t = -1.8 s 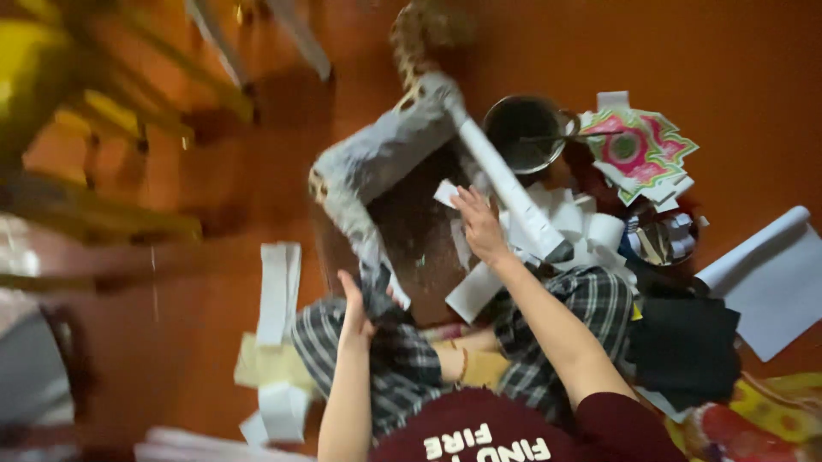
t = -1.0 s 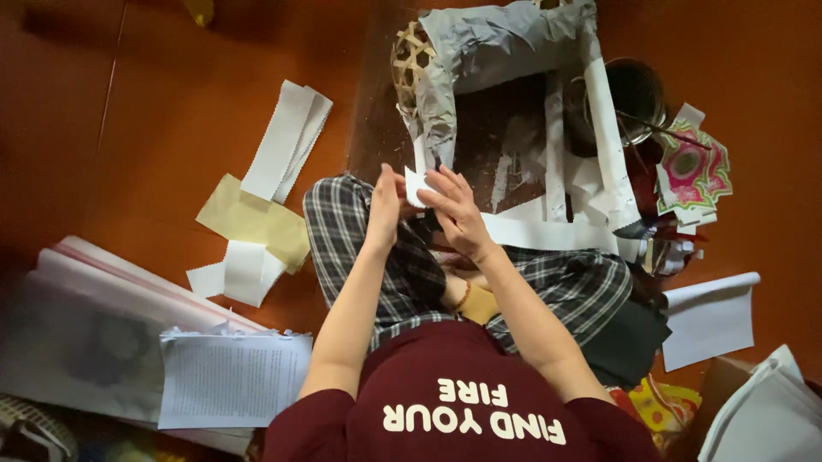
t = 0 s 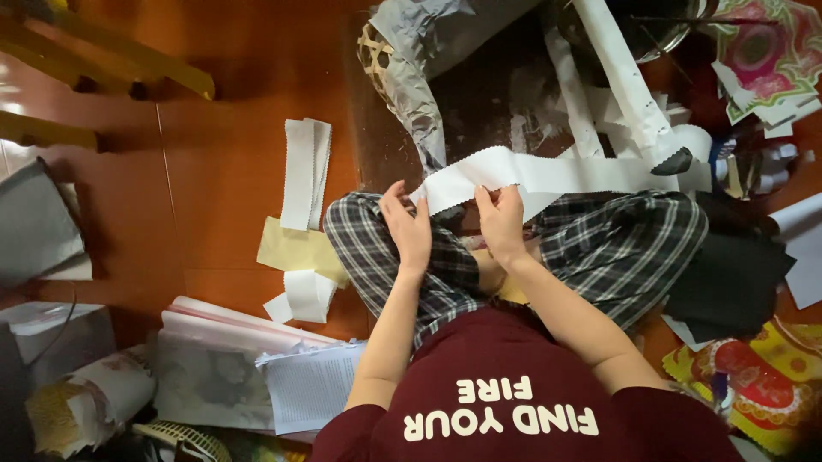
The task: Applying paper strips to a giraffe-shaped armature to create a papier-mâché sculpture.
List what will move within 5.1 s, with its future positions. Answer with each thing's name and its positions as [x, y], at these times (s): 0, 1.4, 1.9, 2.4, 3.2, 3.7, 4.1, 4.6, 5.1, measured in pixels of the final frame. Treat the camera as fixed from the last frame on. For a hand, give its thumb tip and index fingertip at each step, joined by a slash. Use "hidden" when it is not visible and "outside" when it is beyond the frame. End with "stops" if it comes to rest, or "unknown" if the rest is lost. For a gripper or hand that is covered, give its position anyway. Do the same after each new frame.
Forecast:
paper-covered woven giraffe armature: [456, 19] [456, 19] outside outside [482, 16] [486, 37] [477, 32] [473, 34] [469, 28]
long white paper strip: [507, 171] [533, 162] [412, 159] [461, 105] [520, 153] [473, 181] [363, 133] [469, 168] [468, 162]
left hand: [424, 198]/[408, 185] [445, 168]/[442, 151] [389, 131]/[343, 107] [465, 149]/[435, 120] [484, 188]/[456, 169] [471, 215]/[419, 180] [413, 123]/[364, 115] [458, 176]/[432, 169] [462, 182]/[415, 161]
right hand: [480, 191]/[483, 198] [441, 156]/[436, 165] [446, 169]/[457, 123] [481, 138]/[470, 136] [485, 178]/[477, 180] [430, 187]/[440, 184] [423, 200]/[458, 143] [468, 167]/[471, 185] [470, 179]/[466, 189]

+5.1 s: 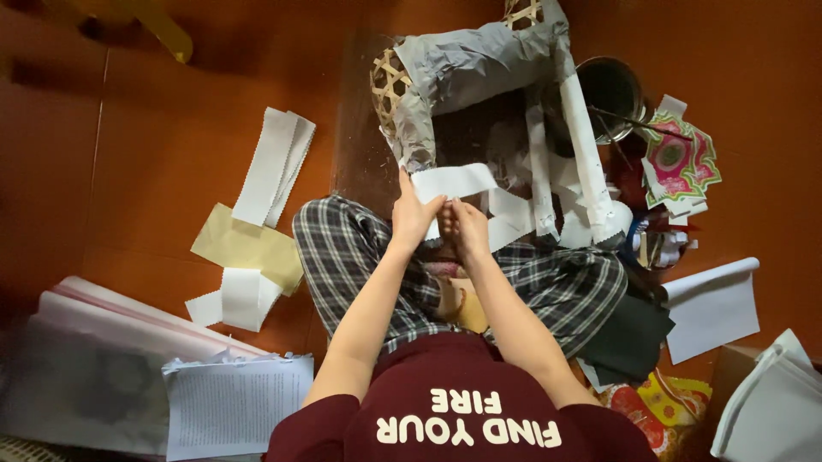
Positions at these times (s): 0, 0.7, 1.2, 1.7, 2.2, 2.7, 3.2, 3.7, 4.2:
paper-covered woven giraffe armature: [475, 64] [472, 61] [472, 55] [475, 58] [471, 64] [475, 60] [482, 60] [485, 51] [481, 39]
long white paper strip: [452, 182] [415, 191] [422, 85] [468, 146] [464, 153] [420, 175] [427, 191] [425, 187] [421, 180]
left hand: [445, 199]/[402, 170] [447, 211]/[398, 168] [452, 128]/[420, 86] [436, 169]/[428, 165] [447, 183]/[417, 168] [439, 192]/[409, 159] [434, 150]/[390, 117] [407, 105]/[406, 73] [414, 55]/[421, 27]
right hand: [450, 198]/[444, 207] [409, 168]/[409, 166] [422, 161]/[449, 139] [457, 147]/[462, 153] [506, 157]/[524, 148] [419, 132]/[436, 128] [435, 127]/[415, 141] [440, 156]/[411, 178] [439, 152]/[407, 172]

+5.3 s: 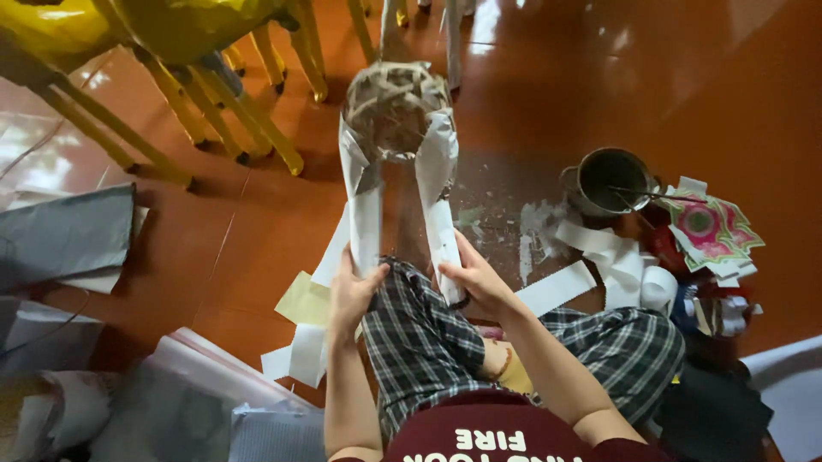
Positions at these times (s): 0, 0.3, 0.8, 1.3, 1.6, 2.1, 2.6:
paper-covered woven giraffe armature: [398, 122] [391, 126] [395, 139] [402, 148] [402, 148] [406, 146] [368, 171]
long white paper strip: [442, 241] [433, 239] [442, 262] [452, 265] [455, 267] [454, 260] [421, 278]
left hand: [394, 266]/[358, 237] [377, 258]/[358, 239] [385, 248]/[353, 215] [398, 262]/[365, 229] [401, 268]/[368, 236] [413, 289]/[369, 252] [377, 332]/[384, 330]
right hand: [438, 272]/[443, 225] [428, 237]/[439, 200] [417, 211]/[459, 148] [420, 215]/[458, 153] [433, 214]/[460, 154] [441, 299]/[457, 241] [497, 319]/[495, 311]

